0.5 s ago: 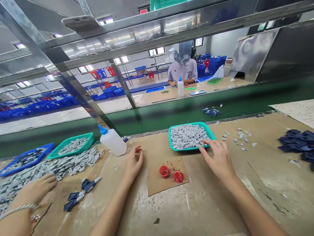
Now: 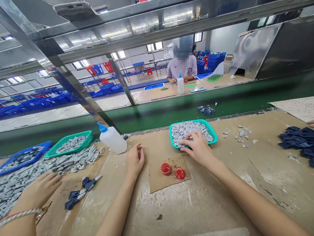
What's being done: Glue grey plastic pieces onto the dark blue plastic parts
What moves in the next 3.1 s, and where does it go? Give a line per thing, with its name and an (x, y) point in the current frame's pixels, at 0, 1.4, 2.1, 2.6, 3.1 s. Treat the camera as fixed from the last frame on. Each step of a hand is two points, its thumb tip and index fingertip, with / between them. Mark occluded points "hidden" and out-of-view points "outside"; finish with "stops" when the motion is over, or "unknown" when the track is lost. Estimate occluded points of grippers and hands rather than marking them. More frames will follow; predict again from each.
bunch of dark blue plastic parts: (206, 110) (193, 105) (184, 110) (176, 113) (159, 130)
left hand: (143, 150)/(143, 144) (194, 111)/(194, 104) (188, 116)/(186, 111) (177, 115)/(176, 113) (163, 114)/(161, 114)
right hand: (183, 147)/(181, 144) (205, 131)/(199, 129) (201, 134)/(197, 131) (198, 136)/(194, 133) (198, 136)/(194, 134)

